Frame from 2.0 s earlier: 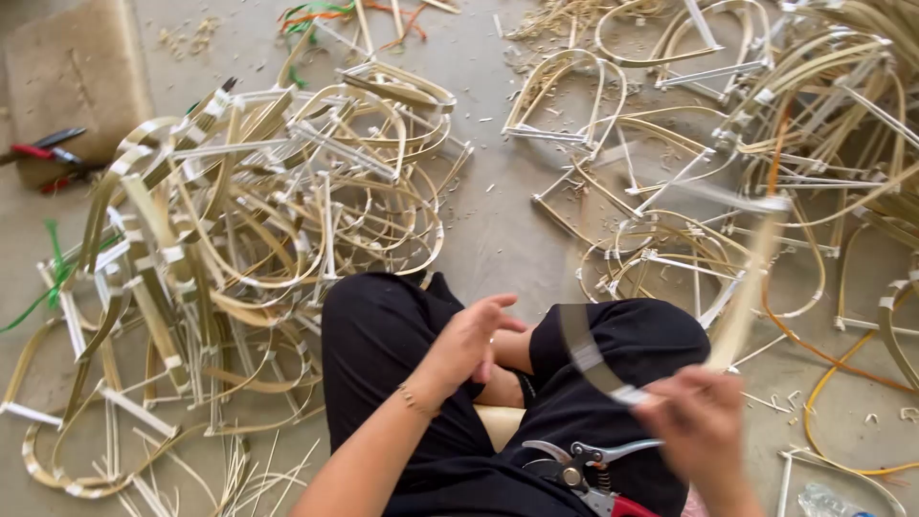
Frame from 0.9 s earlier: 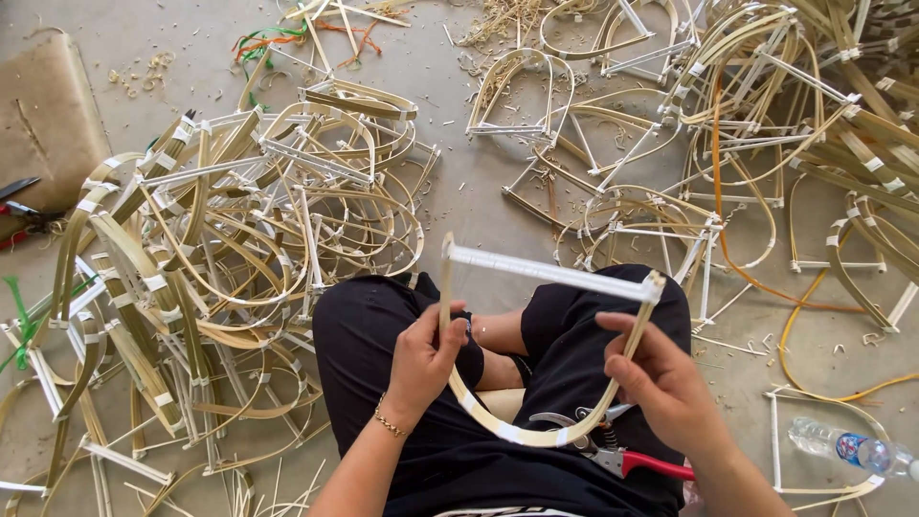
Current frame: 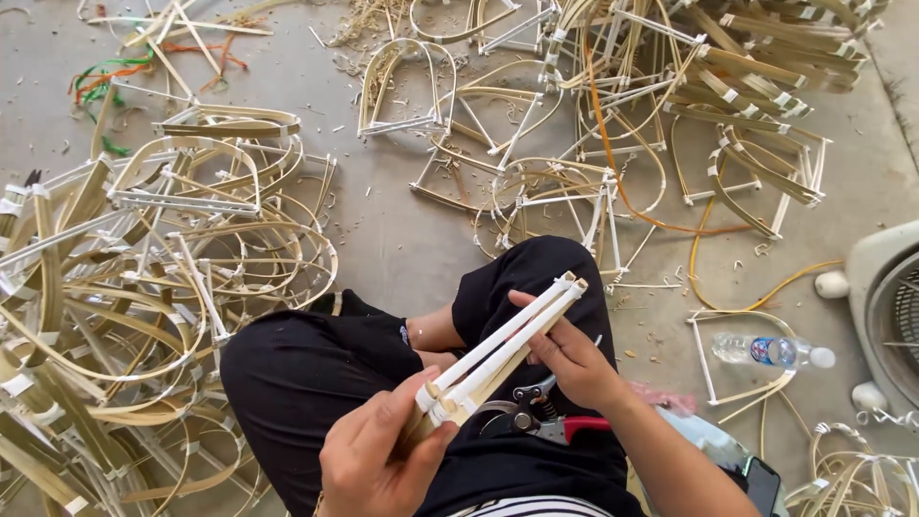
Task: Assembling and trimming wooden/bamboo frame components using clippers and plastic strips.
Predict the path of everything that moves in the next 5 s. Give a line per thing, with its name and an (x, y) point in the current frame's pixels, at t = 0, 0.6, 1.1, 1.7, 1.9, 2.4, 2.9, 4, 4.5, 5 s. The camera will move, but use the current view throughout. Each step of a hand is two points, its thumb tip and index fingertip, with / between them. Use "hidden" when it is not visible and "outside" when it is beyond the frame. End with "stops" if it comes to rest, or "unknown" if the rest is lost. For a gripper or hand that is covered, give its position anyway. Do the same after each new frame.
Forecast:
U-shaped bamboo frame with white crossbar: (495, 359) (431, 367) (42, 269) stops
U-shaped bamboo frame with white crossbar: (553, 204) (553, 204) (553, 204) (521, 213) (473, 269) (420, 300) (426, 280) (503, 308) (494, 323) (441, 347)
left hand: (449, 421)/(425, 369) (362, 358)/(362, 324) (111, 407)/(107, 404) (375, 311)/(324, 264) (368, 293)/(361, 261) (358, 303)/(370, 287) (359, 292)/(374, 280) (462, 431)/(451, 377) (427, 419)/(423, 363) (346, 311)/(341, 302)
right hand: (532, 338)/(517, 301) (486, 354)/(476, 315) (574, 276)/(588, 259) (615, 221)/(614, 188) (558, 267)/(587, 206) (513, 381)/(506, 354) (502, 375)/(504, 354) (552, 281)/(523, 263) (556, 273)/(525, 256) (531, 334)/(517, 305)

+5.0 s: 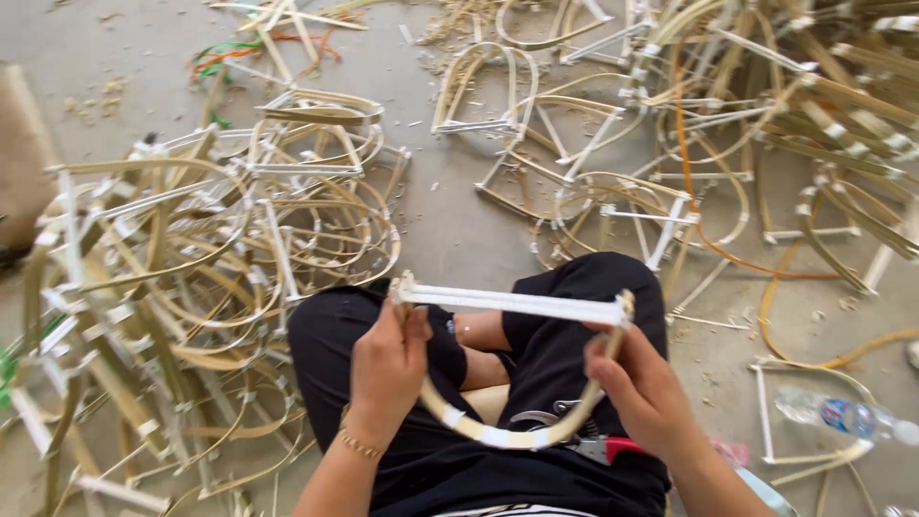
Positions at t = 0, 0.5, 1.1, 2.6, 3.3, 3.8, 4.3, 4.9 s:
U-shaped bamboo frame with white crossbar: (510, 359) (486, 366) (171, 227) stops
U-shaped bamboo frame with white crossbar: (617, 223) (617, 223) (617, 223) (576, 310) (585, 324) (586, 397) (486, 304) (520, 318)
small dark gray tool with red tip: hidden hidden hidden hidden hidden hidden (617, 389) (713, 344)
left hand: (420, 307)/(415, 298) (414, 298)/(422, 285) (196, 347)/(200, 344) (455, 330)/(460, 303) (520, 390)/(505, 337) (530, 390)/(541, 366) (501, 376)/(510, 359) (509, 371)/(516, 361)
right hand: (600, 360)/(587, 328) (564, 431)/(574, 383) (658, 274)/(656, 266) (626, 298)/(633, 274) (610, 315)/(595, 302) (717, 377)/(713, 369) (616, 395)/(627, 390) (704, 342)/(709, 334)

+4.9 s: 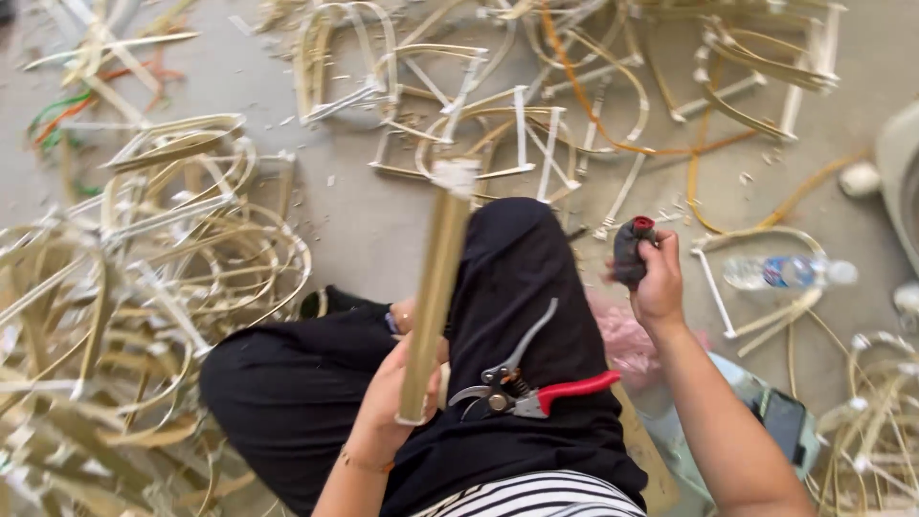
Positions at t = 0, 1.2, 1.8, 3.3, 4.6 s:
U-shaped bamboo frame with white crossbar: (435, 294) (448, 270) (497, 279) (458, 314) (383, 354)
small dark gray tool with red tip: (632, 251) (442, 337) (442, 330) hidden (657, 292)
left hand: (430, 354)/(441, 339) (382, 351)/(382, 326) (425, 375)/(441, 338) (428, 362)/(432, 321) (398, 344)/(404, 320)
right hand: (623, 252)/(627, 242) (432, 339)/(425, 306) (428, 323)/(428, 313) (416, 322)/(419, 295) (644, 285)/(648, 283)

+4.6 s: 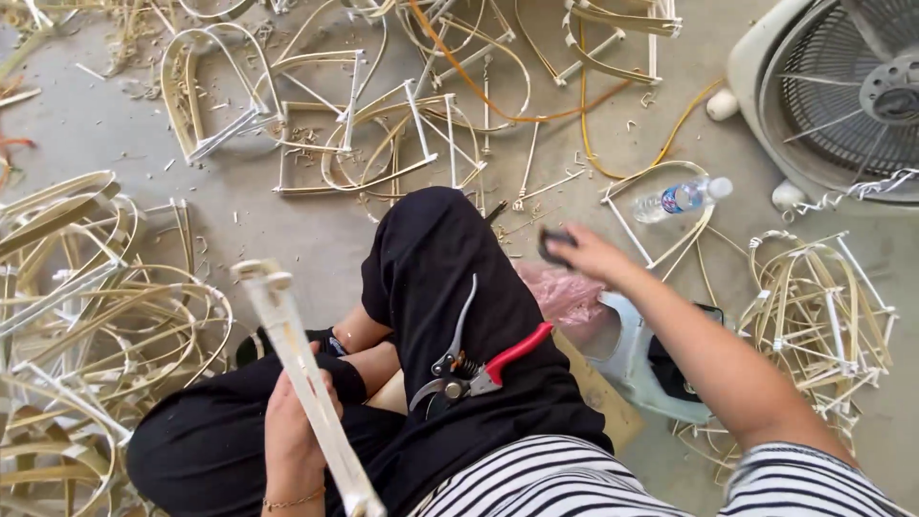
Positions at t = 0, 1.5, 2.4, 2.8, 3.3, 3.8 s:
U-shaped bamboo frame with white crossbar: (309, 388) (278, 471) outside outside outside outside
left hand: (318, 374)/(319, 347) (214, 406)/(213, 370) (268, 404)/(263, 376) (376, 479)/(364, 450) (397, 485)/(385, 477) (327, 389)/(313, 350)
right hand: (544, 242)/(549, 240) (390, 356)/(365, 311) (368, 316)/(371, 340) (389, 383)/(422, 398) (423, 450)/(466, 456) (532, 372)/(462, 320)

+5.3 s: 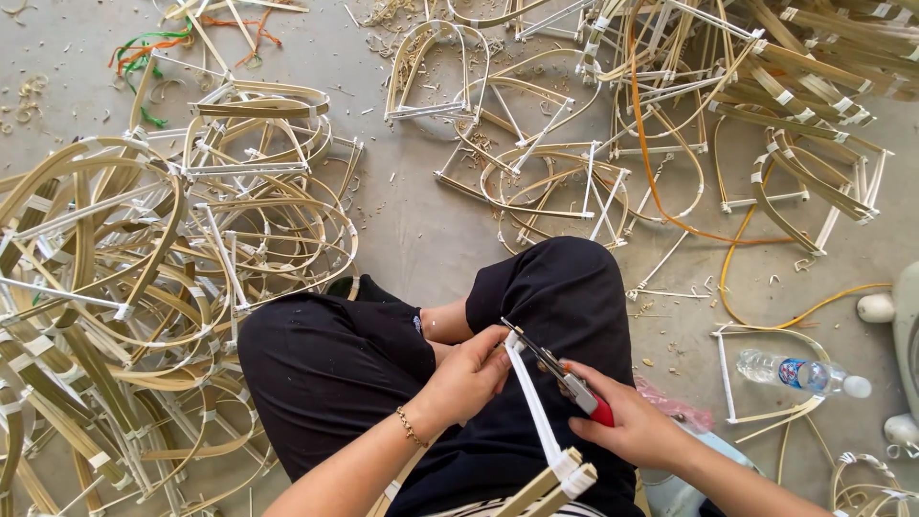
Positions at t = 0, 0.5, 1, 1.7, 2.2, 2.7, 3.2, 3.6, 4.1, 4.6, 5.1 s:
U-shaped bamboo frame with white crossbar: (503, 452) (210, 353) (166, 308) (95, 235) (95, 235) (95, 235) (95, 235) (95, 235) hidden hidden hidden
U-shaped bamboo frame with white crossbar: (543, 181) (543, 181) (543, 181) (511, 272) (449, 309) (526, 273) (478, 294) (447, 350) (225, 270) (109, 222) (109, 222)
red-handled pruning shears: (563, 378) (561, 397) (539, 423) stops
left hand: (512, 355)/(522, 346) (243, 293)/(251, 286) (271, 340)/(234, 317) (370, 267)/(400, 257) (350, 289)/(349, 263) (394, 360)/(375, 328) (396, 352)/(383, 323) (364, 319)/(372, 297) (183, 327)/(188, 312) (247, 351)/(218, 338) (243, 344)/(220, 332)
right hand: (575, 428)/(561, 356) (597, 442)/(568, 376) (563, 222)/(557, 197) (629, 325)/(602, 310) (522, 394)/(504, 362) (560, 295)/(545, 274) (552, 323)/(539, 310) (514, 418)/(523, 388) (614, 284)/(618, 250) (558, 256)/(561, 251) (532, 235)/(526, 233)

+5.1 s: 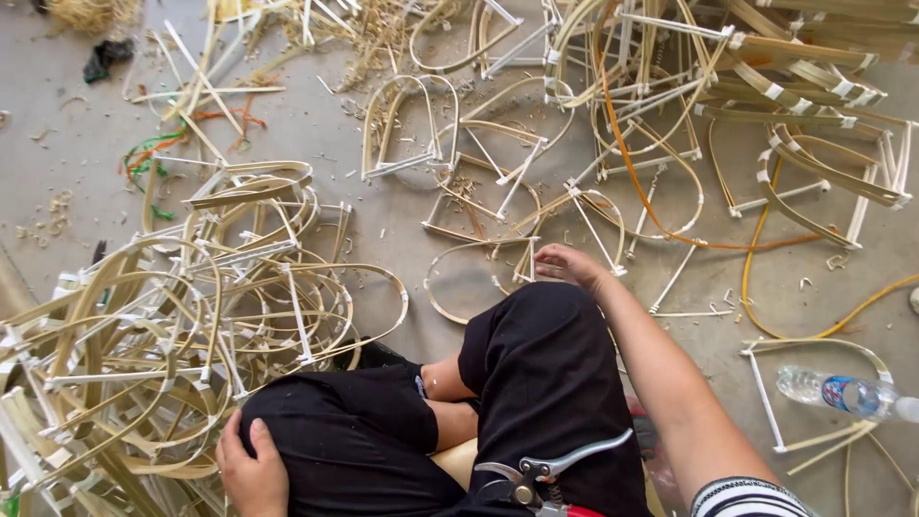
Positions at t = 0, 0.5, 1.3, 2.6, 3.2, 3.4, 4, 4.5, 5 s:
U-shaped bamboo frame with white crossbar: (484, 279) (491, 280) outside outside outside (550, 476) (464, 387) (442, 402) (402, 431)
small dark gray tool with red tip: hidden hidden hidden hidden hidden hidden (634, 410) (585, 352) (469, 387)
left hand: (256, 423)/(234, 412) (258, 433)/(235, 421) (366, 380)/(375, 356) (372, 476)/(353, 429) (430, 450)/(462, 424) (492, 462)/(519, 437) (460, 429)/(468, 395) (445, 421)/(461, 408) (447, 438)/(461, 407)
right hand: (544, 261)/(539, 258) (553, 275)/(543, 263) (524, 395)/(511, 322) (553, 344)/(550, 298) (573, 364)/(566, 317) (630, 370)/(625, 329) (624, 417)/(651, 413) (603, 366)/(606, 323) (454, 369)/(465, 329)

